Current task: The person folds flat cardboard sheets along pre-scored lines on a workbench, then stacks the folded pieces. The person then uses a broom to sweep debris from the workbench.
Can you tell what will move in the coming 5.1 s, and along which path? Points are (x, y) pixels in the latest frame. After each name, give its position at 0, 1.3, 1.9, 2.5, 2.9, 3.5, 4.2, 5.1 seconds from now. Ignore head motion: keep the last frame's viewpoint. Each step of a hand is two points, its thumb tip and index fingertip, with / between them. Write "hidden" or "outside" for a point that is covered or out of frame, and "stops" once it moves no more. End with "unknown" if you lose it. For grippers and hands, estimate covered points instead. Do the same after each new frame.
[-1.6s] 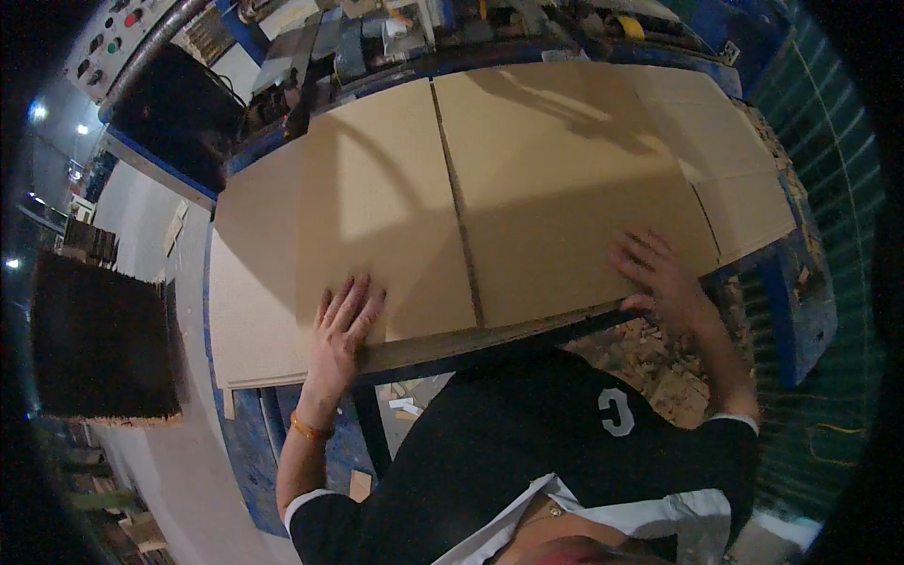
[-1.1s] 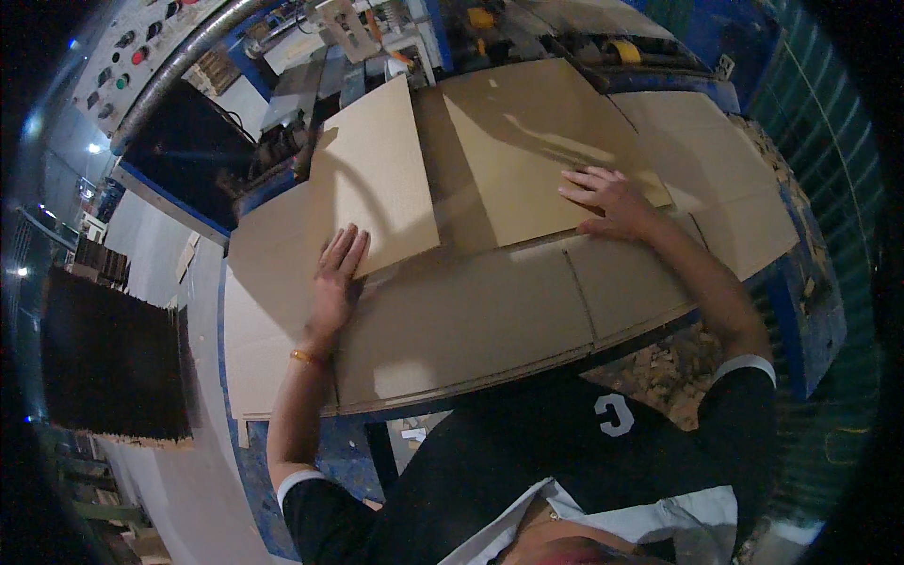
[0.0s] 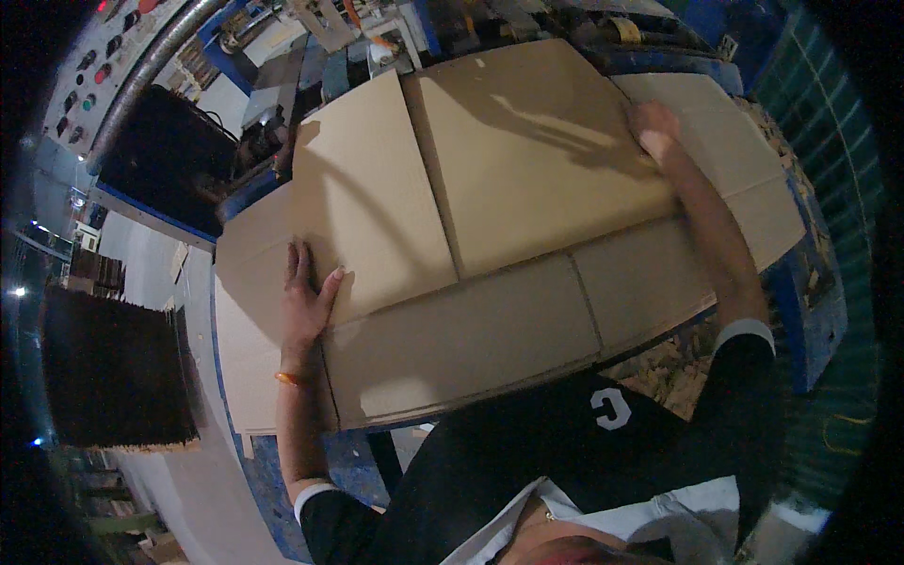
scored brown cardboard sheet: (459, 177) (455, 132) (436, 142) hidden hidden hidden hidden hidden
scored brown cardboard sheet: (494, 299) (494, 299) (494, 299) (494, 299) (391, 329) (483, 350) (479, 272) (483, 238)
left hand: (337, 274)/(300, 243) (348, 239)/(333, 213) (351, 251)/(349, 214) (261, 349)/(228, 365) (268, 385)/(246, 398) (255, 389)/(249, 377) (374, 381)/(388, 346) (291, 234)/(296, 243)
right hand: (622, 112)/(633, 112) (590, 172)/(587, 144) (609, 166)/(604, 139) (723, 208)/(727, 187) (760, 217)/(766, 206) (776, 268)/(785, 243) (650, 330)/(633, 313) (663, 154)/(660, 145)

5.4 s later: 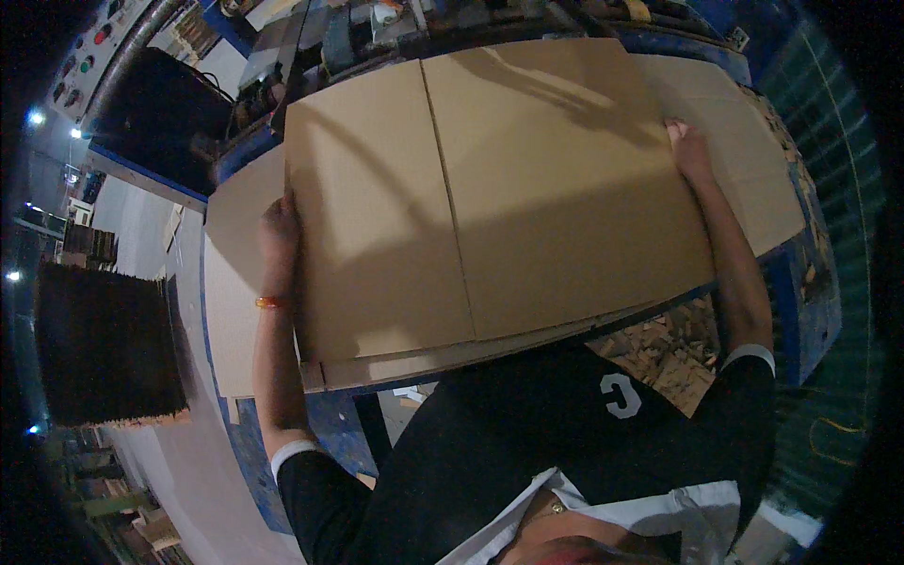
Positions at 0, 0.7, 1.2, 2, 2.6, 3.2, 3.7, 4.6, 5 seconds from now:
scored brown cardboard sheet: (480, 194) (478, 181) (443, 111) hidden hidden hidden hidden hidden hidden
scored brown cardboard sheet: (734, 155) (734, 155) (734, 155) (473, 197) (503, 186) (509, 233) (479, 170) (470, 29) hidden
scored brown cardboard sheet: hidden hidden hidden hidden (500, 310) (500, 310) (500, 310) (500, 310) (543, 192)
left hand: (289, 193)/(291, 206) (411, 330)/(385, 271) (331, 206)/(332, 166) (261, 350)/(238, 349) (142, 360)/(127, 352) (329, 367)/(322, 343) (356, 301)/(368, 262) (239, 323)/(208, 329) (198, 380)/(195, 369)
right hand: (667, 132)/(667, 123) (636, 289)/(635, 220) (597, 163)/(586, 120) (745, 219)/(754, 207) (772, 216)/(787, 224) (672, 328)/(669, 314) (639, 244)/(626, 221) (736, 203)/(761, 197) (777, 206)/(784, 205)

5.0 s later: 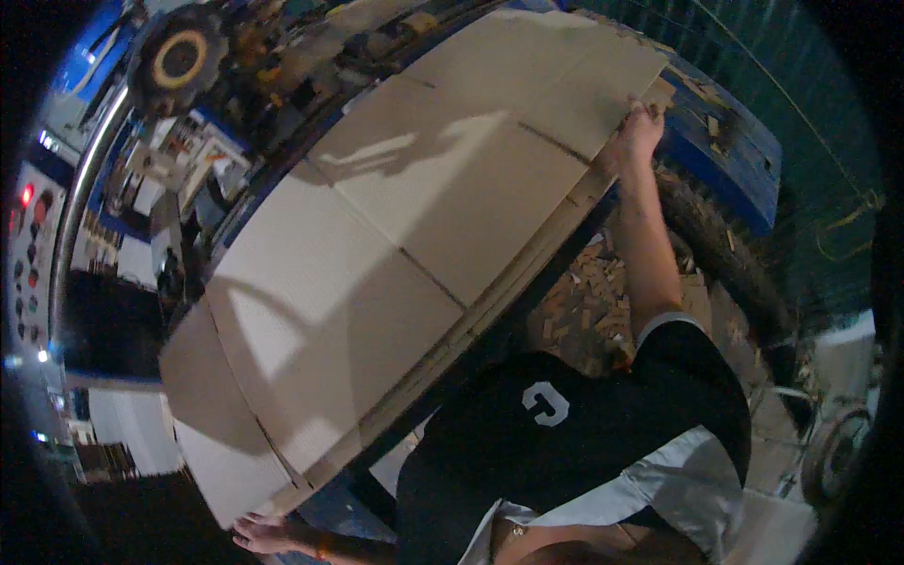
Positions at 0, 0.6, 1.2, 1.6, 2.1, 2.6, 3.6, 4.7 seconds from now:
scored brown cardboard sheet: (388, 247) (373, 290) (324, 253) (285, 211) (273, 154) hidden hidden hidden
scored brown cardboard sheet: hidden (376, 269) (376, 269) (376, 269) (376, 269) (384, 256) (364, 284) (276, 111)
left hand: (235, 525)/(231, 519) (322, 453)/(307, 433) (297, 403)/(272, 369) (242, 309)/(227, 285) (248, 480)/(248, 496) (244, 508)/(237, 513) (337, 445)/(330, 416) (244, 462)/(221, 476)
right hand: (631, 96)/(639, 89) (560, 275)/(544, 270) (481, 225)/(450, 203) (397, 167)/(381, 150) (561, 136)/(585, 103) (643, 99)/(656, 92) (515, 313)/(488, 305) (595, 137)/(621, 108)

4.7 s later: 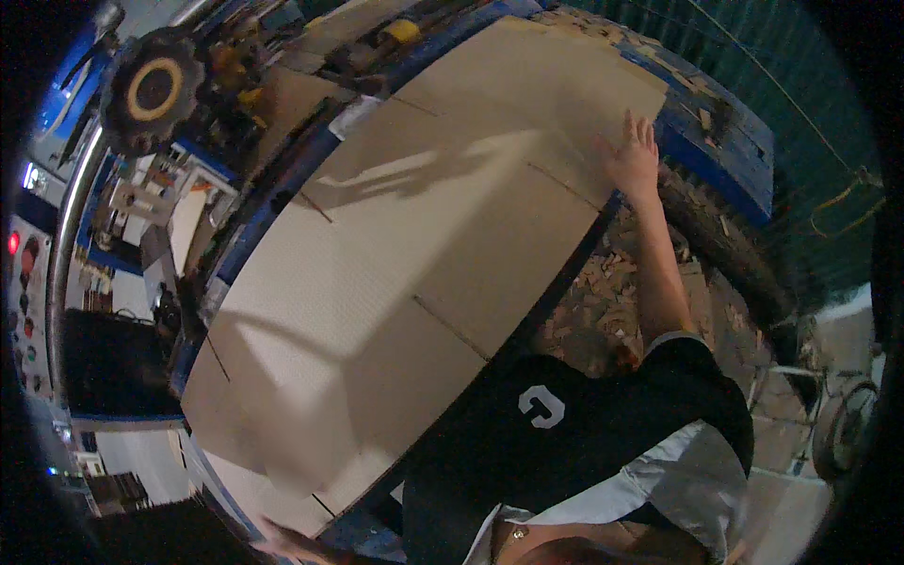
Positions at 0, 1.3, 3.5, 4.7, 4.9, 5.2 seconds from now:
scored brown cardboard sheet: (395, 268) (383, 307) hidden hidden hidden hidden
scored brown cardboard sheet: hidden (532, 114) (248, 194) (331, 398) (340, 382) (359, 344)
left hand: (262, 494)/(241, 509) (354, 474)/(346, 447) (272, 514)/(233, 486) (237, 539)/(230, 525) (286, 526)/(268, 514) (366, 471)/(354, 442)
right hand: (591, 141)/(616, 110) (552, 314)/(529, 314) (610, 237)/(595, 95) (618, 253)/(614, 235) (590, 295)/(564, 294) (576, 297)/(546, 296)

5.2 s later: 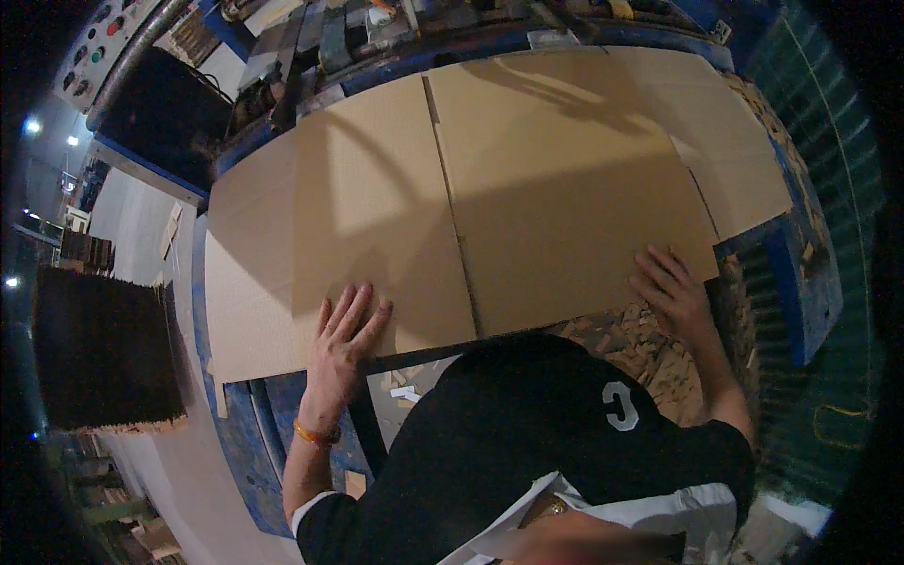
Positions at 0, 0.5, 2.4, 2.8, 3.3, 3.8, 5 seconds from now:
scored brown cardboard sheet: (480, 202) (487, 194) (465, 143) (452, 67) outside hidden hidden
scored brown cardboard sheet: (706, 141) (706, 141) (706, 141) (706, 141) (706, 141) (563, 158) (459, 112)
left hand: (372, 336)/(385, 300) (269, 237)/(275, 226) (369, 266)/(346, 223) (346, 144)/(329, 114) (240, 346)/(219, 337) (222, 363)/(205, 345) (338, 238)/(346, 197)
right hand: (650, 300)/(633, 280) (690, 149)/(684, 149) (619, 228)/(614, 177) (558, 105)/(559, 82) (733, 201)/(755, 202) (775, 181)/(781, 183) (596, 186)/(586, 153)

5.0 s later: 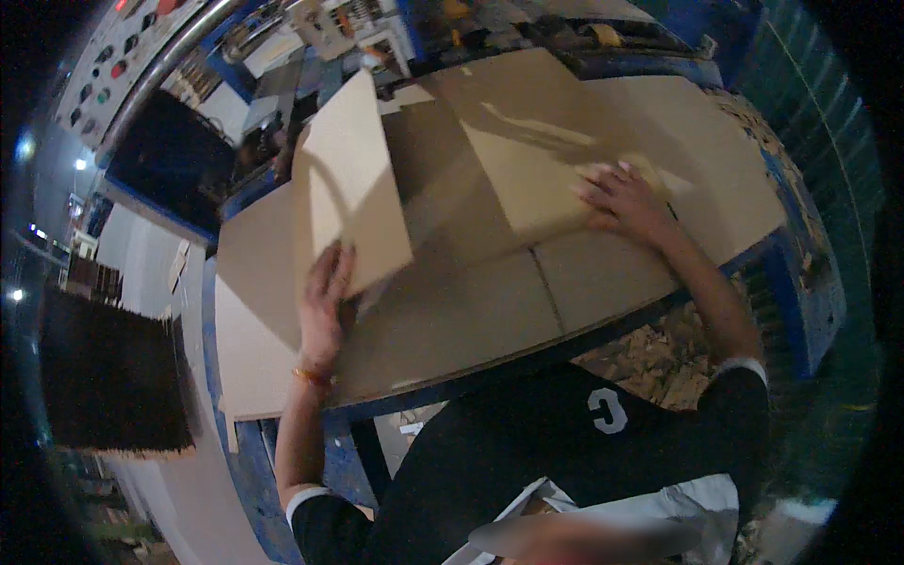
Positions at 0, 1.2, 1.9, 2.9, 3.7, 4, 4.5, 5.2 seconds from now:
scored brown cardboard sheet: (487, 290) (487, 290) (513, 238) (465, 242) (445, 128) (448, 117) (483, 63) hidden
scored brown cardboard sheet: hidden hidden hidden (501, 237) (501, 237) (501, 237) (501, 237) (520, 224)
left hand: (343, 288)/(349, 250) (243, 357)/(219, 366) (191, 414)/(191, 402) (366, 373)/(385, 340) (314, 209)/(325, 173) (307, 229)/(292, 203) (303, 268)/(269, 251) (229, 382)/(219, 370)
right hand: (590, 225)/(579, 194) (714, 170)/(732, 164) (758, 189)/(761, 186) (611, 316)/(593, 301) (542, 163)/(542, 134) (526, 170)/(531, 139) (563, 143)/(577, 107) (771, 177)/(778, 175)

